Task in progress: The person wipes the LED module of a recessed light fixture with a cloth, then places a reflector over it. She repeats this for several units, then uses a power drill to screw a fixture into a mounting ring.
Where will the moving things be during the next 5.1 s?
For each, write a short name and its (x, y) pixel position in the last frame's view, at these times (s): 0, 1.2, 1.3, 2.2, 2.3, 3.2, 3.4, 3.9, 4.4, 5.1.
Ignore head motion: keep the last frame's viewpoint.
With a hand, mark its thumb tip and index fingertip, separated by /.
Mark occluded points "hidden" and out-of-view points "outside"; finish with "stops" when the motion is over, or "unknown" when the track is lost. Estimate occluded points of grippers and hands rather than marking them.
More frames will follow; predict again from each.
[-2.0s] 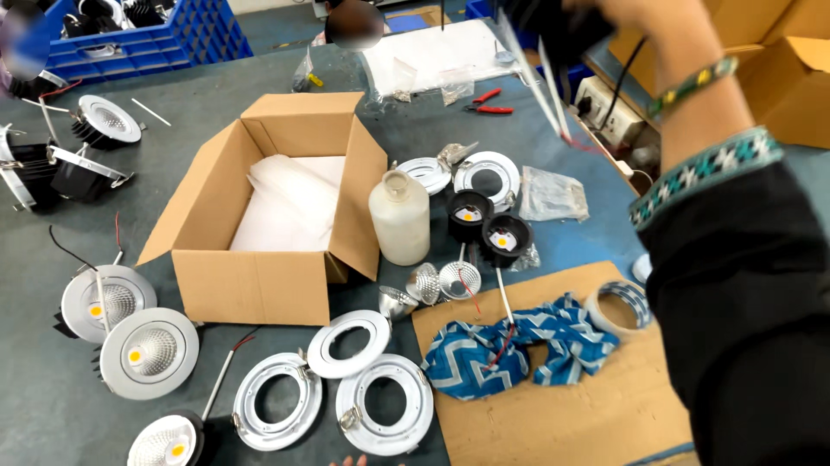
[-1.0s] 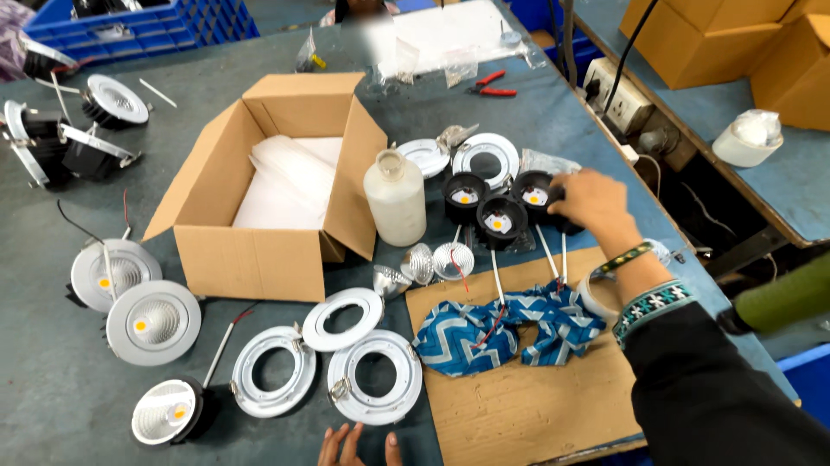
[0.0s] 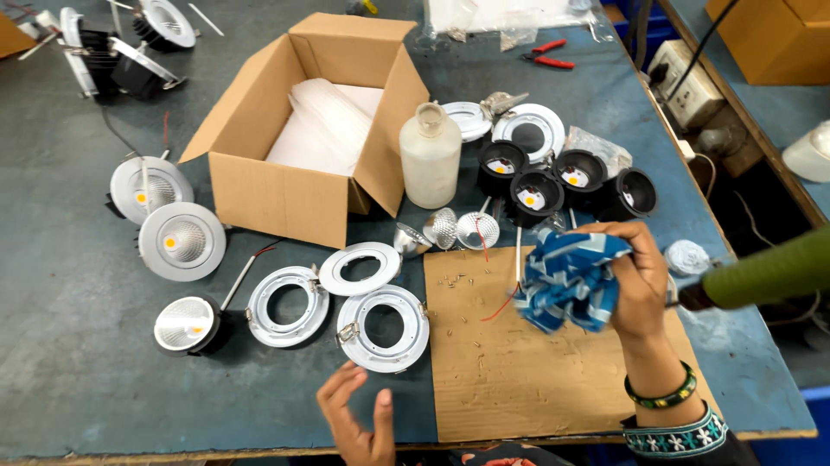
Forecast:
blue patterned cloth: (571, 281) (502, 342) (508, 337) (524, 353) (531, 357) (551, 380) (579, 388) (679, 387) (631, 359) (703, 428)
black LED housing: (534, 197) (534, 197) (534, 197) (534, 197) (534, 197) (528, 198) (536, 183) (527, 332) (536, 380) (536, 380)
left hand: (387, 390)/(363, 372) (490, 345)/(474, 304) (501, 370)/(479, 319) (492, 342)/(485, 333) (493, 339)/(485, 333) (522, 228)/(521, 209) (520, 206)/(526, 200) (493, 364)/(507, 356) (457, 363)/(458, 346) (461, 351)/(466, 339)
right hand: (605, 251)/(601, 238) (523, 336)/(522, 290) (531, 315)/(537, 281) (610, 384)/(555, 308) (641, 385)/(569, 304) (597, 347)/(606, 328) (639, 361)/(639, 343) (714, 397)/(697, 371) (588, 387)/(575, 363) (684, 444)/(663, 418)

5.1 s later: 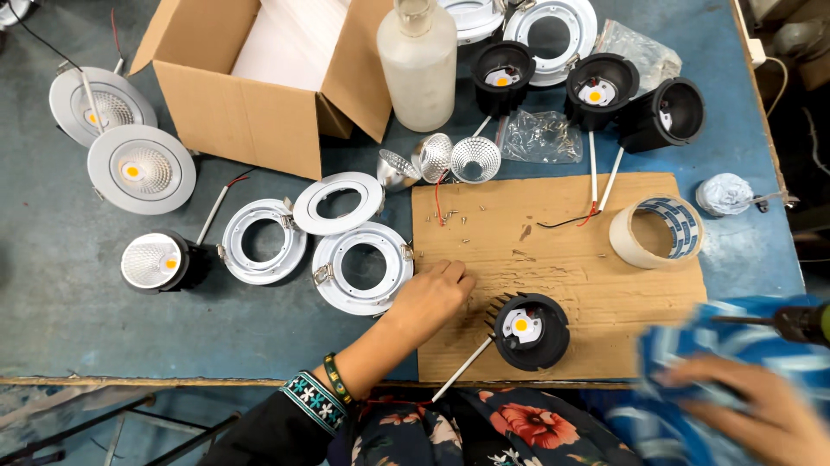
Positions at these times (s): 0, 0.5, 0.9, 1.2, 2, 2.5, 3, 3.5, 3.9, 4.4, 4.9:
blue patterned cloth: (707, 388) (658, 348) (657, 350) (656, 345) (656, 341) (657, 341) (657, 340) (662, 339) stops
left hand: (456, 295)/(463, 283) (456, 231)/(449, 221) (481, 216)/(479, 206) (588, 268)/(592, 253) (521, 235)/(518, 226) (527, 217)/(535, 207) (476, 220)/(474, 213) (483, 217)/(479, 212) (481, 216)/(479, 211) (479, 209)/(482, 206) (479, 209)/(482, 207)
right hand: (682, 403)/(664, 376) (616, 347)/(614, 328) (615, 353)/(613, 332) stops

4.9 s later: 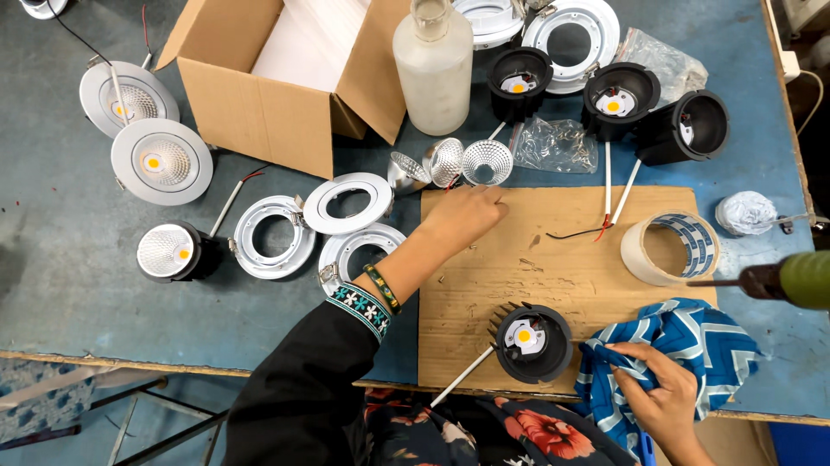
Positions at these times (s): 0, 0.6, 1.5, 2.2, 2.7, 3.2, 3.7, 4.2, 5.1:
left hand: (485, 215)/(489, 213) (489, 219)/(486, 218) (497, 216)/(494, 210) (509, 228)/(495, 193) (509, 237)/(498, 186) (495, 222)/(485, 203) (479, 217)/(475, 212) (488, 227)/(486, 221) (474, 247)/(471, 235)

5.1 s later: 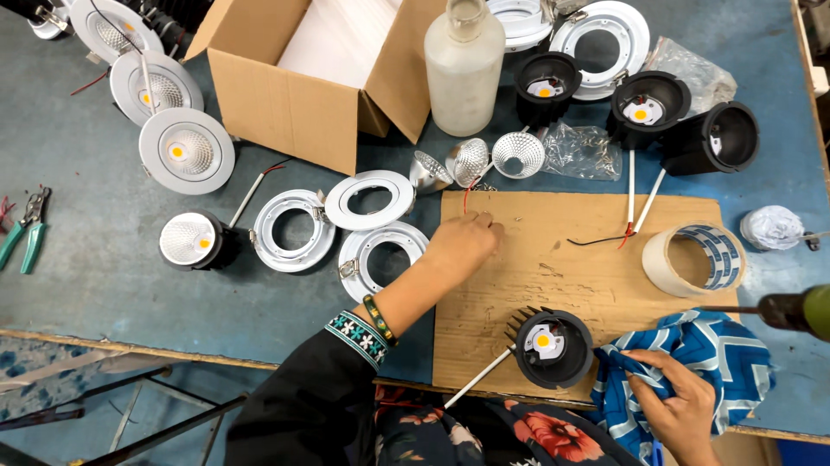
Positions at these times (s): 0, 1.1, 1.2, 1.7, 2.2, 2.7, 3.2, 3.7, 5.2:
blue patterned cloth: (687, 369) (688, 368) (688, 365) (690, 366) (691, 364) (687, 364) (691, 365) (691, 367) (648, 330)
left hand: (491, 248)/(489, 237) (489, 248)/(490, 243) (490, 247)/(491, 243) (489, 225)/(492, 221) (524, 219)/(525, 213) (516, 200)/(514, 196) (509, 216)/(503, 209) (509, 216)/(505, 204) (547, 378)/(542, 306)
right hand: (632, 377)/(633, 354) (634, 377)/(633, 354) (634, 377)/(634, 354) (634, 380)/(633, 357) (632, 378)/(631, 355) (632, 377)/(633, 354) (636, 381)/(635, 357) (641, 379)/(640, 356) (527, 412)/(547, 351)

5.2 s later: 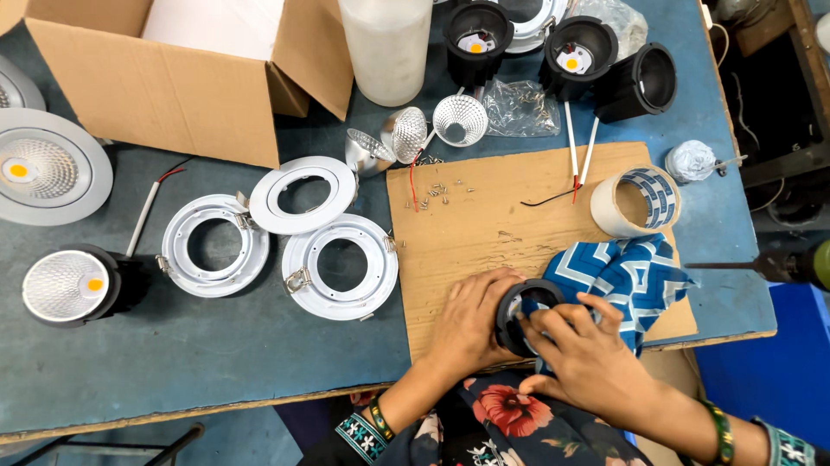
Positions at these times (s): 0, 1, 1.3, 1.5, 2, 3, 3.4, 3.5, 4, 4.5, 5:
right hand: (517, 385)/(526, 320) (517, 378)/(526, 325) (518, 368)/(530, 315) (515, 378)/(522, 319) (516, 377)/(525, 312) (517, 382)/(530, 315) (520, 377)/(531, 318) (521, 380)/(525, 324) (539, 369)/(525, 340) (533, 379)/(527, 321) (556, 363)/(523, 328)

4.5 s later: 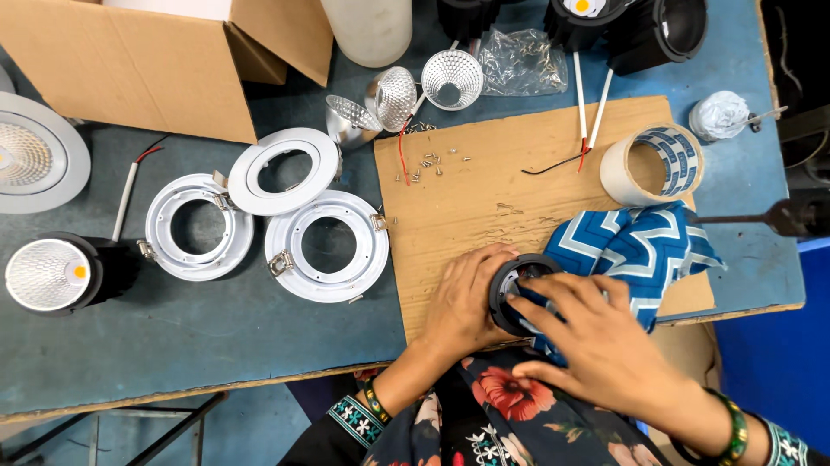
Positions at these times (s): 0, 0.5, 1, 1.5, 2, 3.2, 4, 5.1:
blue patterned cloth: (629, 256) (627, 259) (623, 258) (620, 256) (610, 276) (614, 267) (602, 290) (586, 265)
black LED housing: (525, 295) (527, 296) (526, 297) (528, 296) (527, 293) (526, 296) (485, 340) (427, 283)
left hand: (531, 325)/(510, 253) (531, 324)/(511, 254) (529, 321)/(512, 255) (528, 326)/(511, 255) (527, 322)/(509, 252) (526, 328)/(512, 254) (487, 361)/(466, 302) (411, 320)/(425, 267)
right hand: (528, 360)/(523, 302) (553, 343)/(519, 308) (554, 347)/(522, 312) (568, 337)/(540, 304) (606, 304)/(605, 277) (569, 319)/(555, 302) (618, 286)/(607, 284) (593, 250)/(589, 247)

